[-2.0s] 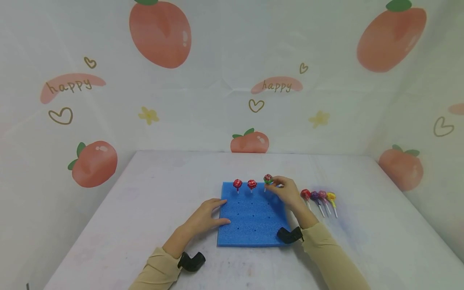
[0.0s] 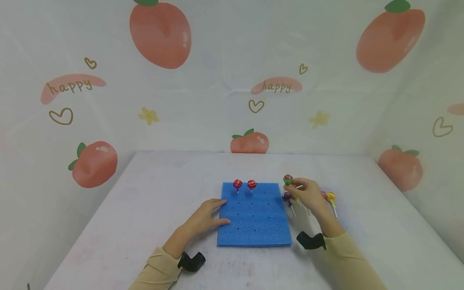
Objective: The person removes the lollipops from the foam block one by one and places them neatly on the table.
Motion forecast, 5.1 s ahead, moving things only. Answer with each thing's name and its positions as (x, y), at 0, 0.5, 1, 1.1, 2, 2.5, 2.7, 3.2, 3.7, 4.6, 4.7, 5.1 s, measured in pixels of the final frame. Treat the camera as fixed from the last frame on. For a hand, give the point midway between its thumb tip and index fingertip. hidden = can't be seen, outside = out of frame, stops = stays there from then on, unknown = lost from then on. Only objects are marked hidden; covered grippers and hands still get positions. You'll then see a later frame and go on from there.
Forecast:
green and red lollipop: (288, 180) (296, 181) (308, 181) (310, 181) (329, 184) (338, 186) (342, 188) (348, 191) (347, 194) (342, 196) stops
right hand: (285, 186) (293, 187) (306, 187) (307, 187) (327, 190) (337, 193) (340, 195) (347, 198) (346, 202) (343, 205) stops

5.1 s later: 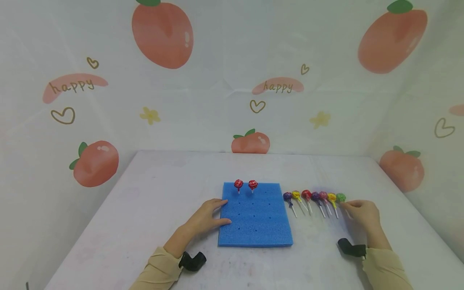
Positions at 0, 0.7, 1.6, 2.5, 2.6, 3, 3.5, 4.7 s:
right hand: (344, 207) (343, 207) (344, 204) (315, 190) (307, 189) (281, 188) (260, 190) (250, 189)

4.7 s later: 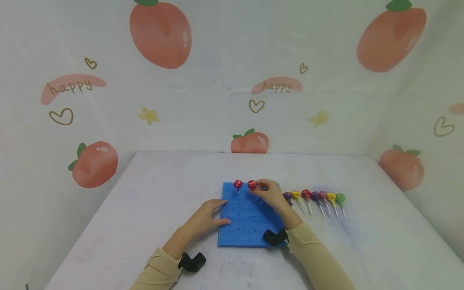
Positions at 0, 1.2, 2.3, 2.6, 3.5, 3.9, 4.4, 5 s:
red lollipop: (252, 185) (259, 179) (284, 178) (292, 176) (326, 180) (340, 184) (350, 190) (351, 195)
right hand: (249, 189) (256, 185) (282, 183) (292, 182) (328, 185) (343, 189) (353, 197) (354, 202)

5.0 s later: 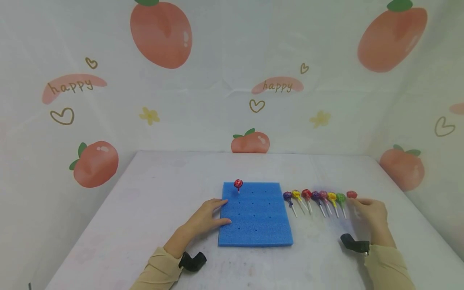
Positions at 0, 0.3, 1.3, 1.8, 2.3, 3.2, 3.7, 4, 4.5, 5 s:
right hand: (355, 202) (354, 202) (354, 205) (352, 199) (325, 184) (249, 190) (237, 190) (236, 191) (236, 190) (238, 186)

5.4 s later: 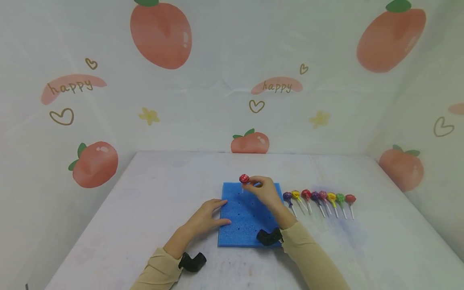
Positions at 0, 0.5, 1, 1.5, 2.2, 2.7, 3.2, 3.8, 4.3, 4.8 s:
red lollipop: (244, 180) (253, 179) (264, 179) (281, 178) (310, 179) (331, 182) (353, 186) (363, 192) (364, 197) (362, 198)
right hand: (241, 185) (250, 184) (262, 184) (279, 183) (308, 184) (330, 187) (352, 190) (366, 197) (365, 204) unknown

